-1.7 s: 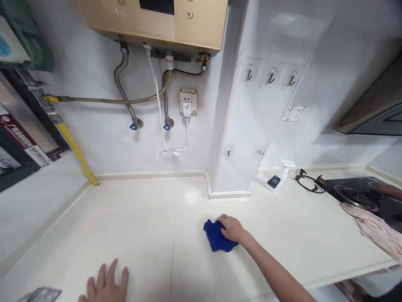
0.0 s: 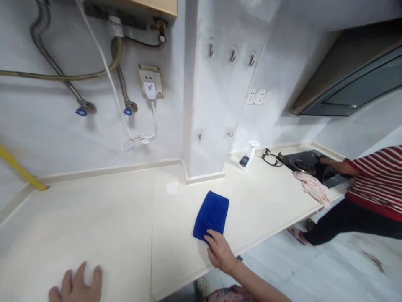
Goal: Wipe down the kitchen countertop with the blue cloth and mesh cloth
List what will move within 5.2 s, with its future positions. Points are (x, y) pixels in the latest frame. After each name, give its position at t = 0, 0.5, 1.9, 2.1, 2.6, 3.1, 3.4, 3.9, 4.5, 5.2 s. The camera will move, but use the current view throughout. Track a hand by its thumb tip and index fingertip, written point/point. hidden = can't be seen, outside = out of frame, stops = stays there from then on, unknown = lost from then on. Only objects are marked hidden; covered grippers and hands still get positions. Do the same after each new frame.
blue cloth: (211, 217) (211, 221) (200, 227) (202, 226) (201, 225) (201, 228) (200, 230) (213, 214) (203, 214) (229, 189)
right hand: (211, 251)/(204, 239) (223, 207)/(220, 201) (219, 215)/(219, 213) (220, 214)/(215, 208) (220, 216)/(213, 210) (220, 211)/(219, 209) (217, 215)/(218, 217) (226, 203)/(226, 199) (201, 216)/(198, 205) (224, 187)/(229, 182)

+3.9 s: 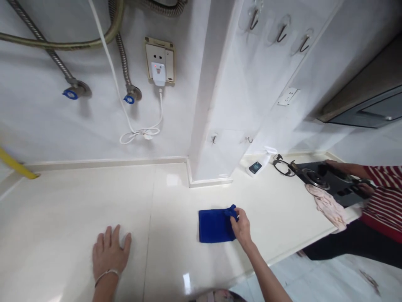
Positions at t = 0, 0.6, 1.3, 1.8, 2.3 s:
blue cloth: (217, 225) (207, 224) (236, 196) (181, 207) (212, 215)
right hand: (233, 215)/(233, 210) (204, 226)/(202, 213) (230, 193)/(237, 187) (170, 216)/(172, 200) (220, 211)/(224, 205)

